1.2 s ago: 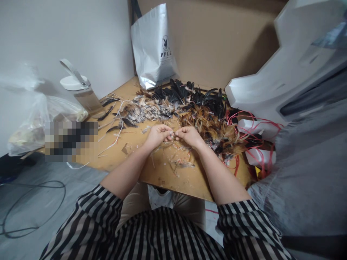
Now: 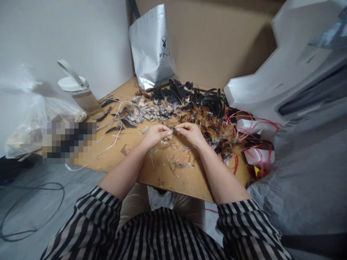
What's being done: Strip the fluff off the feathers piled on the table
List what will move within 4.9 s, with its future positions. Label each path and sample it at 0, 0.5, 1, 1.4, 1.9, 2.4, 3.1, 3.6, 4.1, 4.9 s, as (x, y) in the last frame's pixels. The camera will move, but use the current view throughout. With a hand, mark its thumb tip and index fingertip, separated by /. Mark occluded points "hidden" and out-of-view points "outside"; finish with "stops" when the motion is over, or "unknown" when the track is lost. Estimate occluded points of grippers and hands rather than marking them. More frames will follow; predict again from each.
right hand: (176, 129)/(175, 129) (175, 133)/(172, 132) (176, 131)/(173, 129) (175, 132)/(171, 134) stops

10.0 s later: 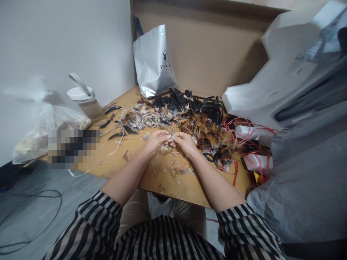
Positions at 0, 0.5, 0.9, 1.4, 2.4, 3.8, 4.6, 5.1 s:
small brown feather with gray fluff: (171, 136) (173, 137) (173, 138) (172, 135) (172, 135) (169, 135) (167, 131) (164, 132)
left hand: (170, 137)/(169, 134) (172, 139)/(172, 138) (173, 138)/(171, 138) (172, 138)/(170, 137) (170, 136)/(169, 136) (166, 134)/(166, 133) (161, 131)/(161, 130) (157, 128)/(157, 129)
right hand: (172, 137)/(172, 138) (172, 138)/(173, 139) (173, 138)/(173, 139) (174, 136)/(174, 138) (177, 134)/(175, 133) (174, 133)/(171, 133) (175, 130)/(173, 129) (170, 135)/(170, 135)

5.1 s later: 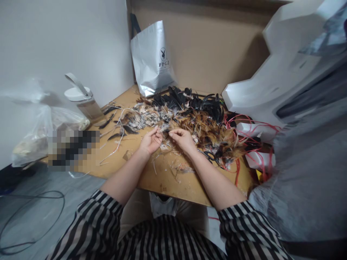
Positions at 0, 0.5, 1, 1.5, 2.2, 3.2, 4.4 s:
small brown feather with gray fluff: (164, 131) (166, 132) (171, 131) (174, 128) (173, 129) (171, 129) (183, 147)
left hand: (157, 128)/(157, 128) (162, 130)/(162, 130) (167, 132)/(167, 131) (167, 132)/(166, 128) (173, 136)/(170, 135) (169, 132)/(166, 132) (179, 146)/(178, 145)
right hand: (170, 134)/(170, 134) (169, 132)/(169, 137) (171, 133)/(172, 136) (173, 131)/(176, 134) (173, 131)/(177, 136) (169, 135)/(170, 137) (180, 139)/(179, 140)

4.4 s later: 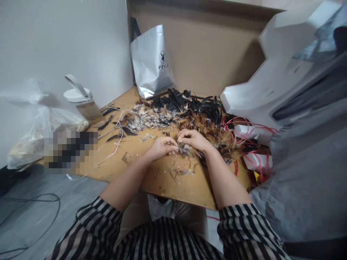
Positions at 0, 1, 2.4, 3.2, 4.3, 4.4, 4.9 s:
small brown feather with gray fluff: (182, 148) (165, 128) (170, 134) (169, 133) (171, 135) stops
left hand: (178, 147)/(177, 147) (166, 134)/(163, 133) (170, 136)/(168, 137) (165, 134)/(163, 133) (173, 137)/(170, 137) (173, 138)/(171, 137) (170, 135)/(171, 136)
right hand: (179, 140)/(179, 141) (169, 136)/(169, 136) (171, 135)/(173, 137) (174, 134)/(173, 134) (175, 135)/(171, 136) (175, 136)/(171, 137) (176, 135)/(174, 135)

